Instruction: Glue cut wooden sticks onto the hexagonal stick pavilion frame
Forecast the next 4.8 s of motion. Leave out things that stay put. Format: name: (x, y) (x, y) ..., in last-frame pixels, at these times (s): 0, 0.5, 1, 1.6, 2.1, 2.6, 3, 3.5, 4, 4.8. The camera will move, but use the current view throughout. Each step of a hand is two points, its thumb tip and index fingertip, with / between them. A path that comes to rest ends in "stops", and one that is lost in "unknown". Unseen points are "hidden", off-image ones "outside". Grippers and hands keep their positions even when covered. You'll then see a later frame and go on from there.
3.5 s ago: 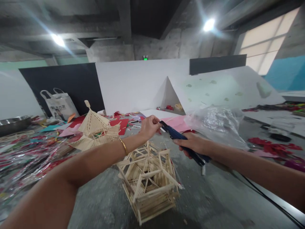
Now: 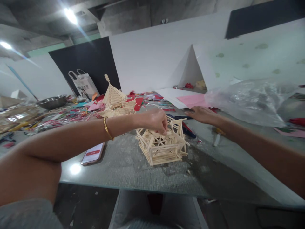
short wooden stick: (166, 132) (166, 133) (167, 133) (167, 133) (168, 133) (153, 126) (143, 122) (132, 117) (140, 96) (141, 110)
thin wooden stick: hidden hidden hidden hidden hidden hidden hidden (159, 105) (146, 99) (141, 108)
left hand: (164, 134)/(165, 134) (164, 134)/(165, 134) (165, 135)/(165, 134) (165, 135)/(165, 135) (164, 133)/(165, 135) (149, 101)/(148, 102) (139, 101)/(138, 102) (135, 115)/(133, 117) (142, 92)/(139, 95) (144, 109)/(141, 110)
right hand: (185, 113)/(191, 114) (191, 114)/(195, 114) (187, 114)/(190, 113) (182, 113)/(181, 113) (180, 112)/(179, 111) (172, 114)/(171, 115) (160, 116)/(158, 117) (162, 108)/(164, 109) (143, 97)/(145, 97) (139, 106)/(142, 109)

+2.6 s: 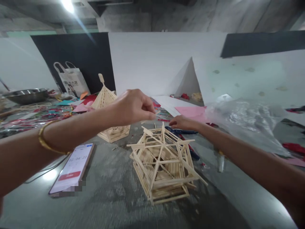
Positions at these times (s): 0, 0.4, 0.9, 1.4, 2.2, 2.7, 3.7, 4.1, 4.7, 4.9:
blue-handled cutting pliers: (183, 136) (183, 136) (183, 136) (183, 136) (183, 136) (183, 136) (183, 136) (183, 136) (180, 132) (183, 121)
short wooden stick: (154, 148) (141, 140) (128, 132) (144, 110) (144, 132) (142, 130) (150, 120) (150, 114) (154, 111) (155, 110)
thin wooden stick: hidden hidden (158, 116) (152, 115) (145, 128) (143, 127) (151, 118) (151, 111) (155, 109) (156, 108)
left hand: (154, 117)/(152, 118) (139, 114)/(137, 113) (132, 130)/(128, 132) (146, 106)/(142, 109) (149, 131)/(144, 132) (145, 132)/(144, 133) (152, 123)/(150, 125) (151, 114)/(149, 116) (154, 113)/(153, 113) (156, 112)/(155, 112)
right hand: (172, 127)/(170, 128) (157, 127)/(155, 128) (162, 120)/(163, 120) (148, 114)/(150, 112) (142, 126)/(147, 130) (140, 126)/(144, 133) (142, 116)/(150, 120) unknown

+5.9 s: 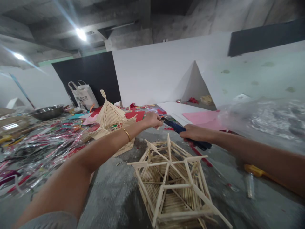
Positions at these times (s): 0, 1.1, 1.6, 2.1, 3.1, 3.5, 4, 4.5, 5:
blue-handled cutting pliers: (185, 132) (178, 134) (180, 142) (183, 144) (193, 153) (208, 168) stops
thin wooden stick: (160, 124) (156, 133) hidden hidden (179, 183) (187, 186) (186, 187) (185, 189) (184, 190)
left hand: (160, 125)/(160, 128) (157, 132)/(157, 134) (149, 144)/(150, 142) (154, 151)/(153, 150) (175, 182)/(175, 186) (181, 188)/(179, 190) (180, 191)/(175, 189) (180, 195)/(176, 190) (181, 197)/(176, 189)
right hand: (181, 137)/(185, 140) (172, 136)/(184, 141) (177, 145)/(187, 141) (179, 146)/(191, 142) (185, 150)/(189, 145) (191, 135)/(201, 136) (201, 135)/(208, 134) (206, 137)/(212, 138) (213, 141)/(223, 147)

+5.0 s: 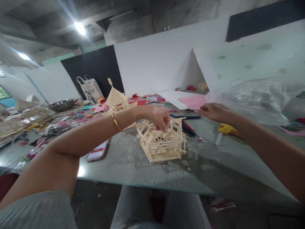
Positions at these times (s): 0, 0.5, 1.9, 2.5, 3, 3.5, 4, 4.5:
yellow hot glue gun: (230, 130) (230, 130) (230, 130) (246, 108) (238, 121) (228, 123) (225, 122) (222, 128)
thin wooden stick: (167, 130) (167, 130) (164, 112) (163, 107) (174, 105) (175, 104) (173, 106) (166, 100)
left hand: (165, 132)/(163, 131) (164, 133)/(163, 131) (163, 115)/(160, 117) (165, 111)/(161, 111) (176, 110)/(172, 110) (174, 110)/(171, 109) (173, 110)/(170, 109) (164, 93)/(162, 96)
right hand: (195, 110)/(203, 115) (212, 112)/(218, 116) (205, 117)/(211, 117) (241, 113)/(243, 113) (223, 132)/(226, 126) (212, 137)/(214, 127) (210, 134)/(215, 128) (205, 138)/(211, 132)

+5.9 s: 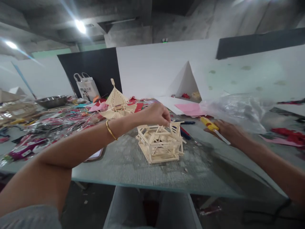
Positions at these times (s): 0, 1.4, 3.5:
yellow hot glue gun: (210, 125) (209, 134) (208, 134)
thin wooden stick: (170, 125) (168, 131) (168, 132)
left hand: (168, 125)/(169, 125) (162, 129)/(166, 132) (153, 112)/(152, 113)
right hand: (206, 128)/(216, 128) (212, 138)/(214, 138) (203, 150)/(204, 150)

